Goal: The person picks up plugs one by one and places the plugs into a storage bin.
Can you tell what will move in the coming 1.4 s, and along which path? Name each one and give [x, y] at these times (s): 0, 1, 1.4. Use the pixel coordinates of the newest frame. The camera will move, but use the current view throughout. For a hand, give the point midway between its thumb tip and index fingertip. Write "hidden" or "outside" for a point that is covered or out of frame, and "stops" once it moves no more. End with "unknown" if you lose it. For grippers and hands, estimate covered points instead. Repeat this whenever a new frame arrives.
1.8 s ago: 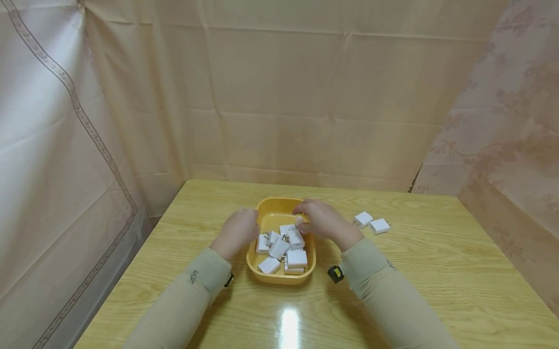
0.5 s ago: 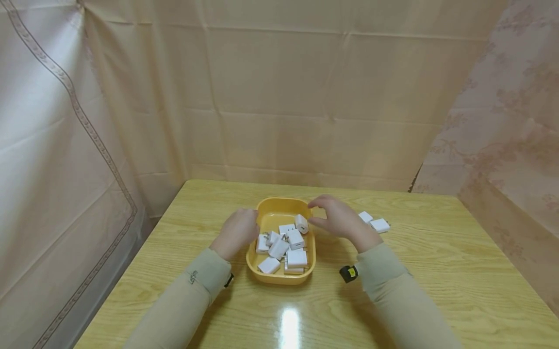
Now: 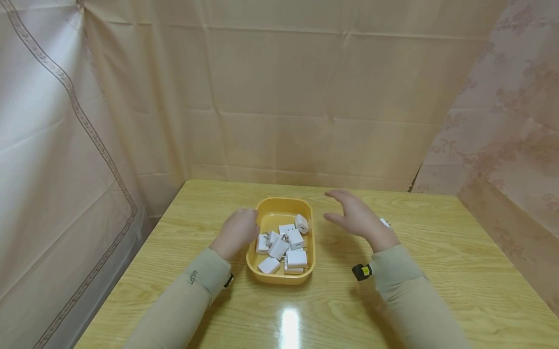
right hand: [326, 204] [364, 201] [373, 200]

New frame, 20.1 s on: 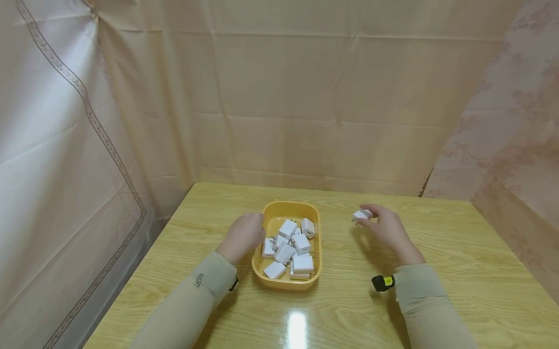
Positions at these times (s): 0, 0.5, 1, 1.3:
white plug adapter: [362, 214] [351, 212] [337, 215] [328, 219]
right hand: [359, 212] [349, 210] [334, 214] [325, 218]

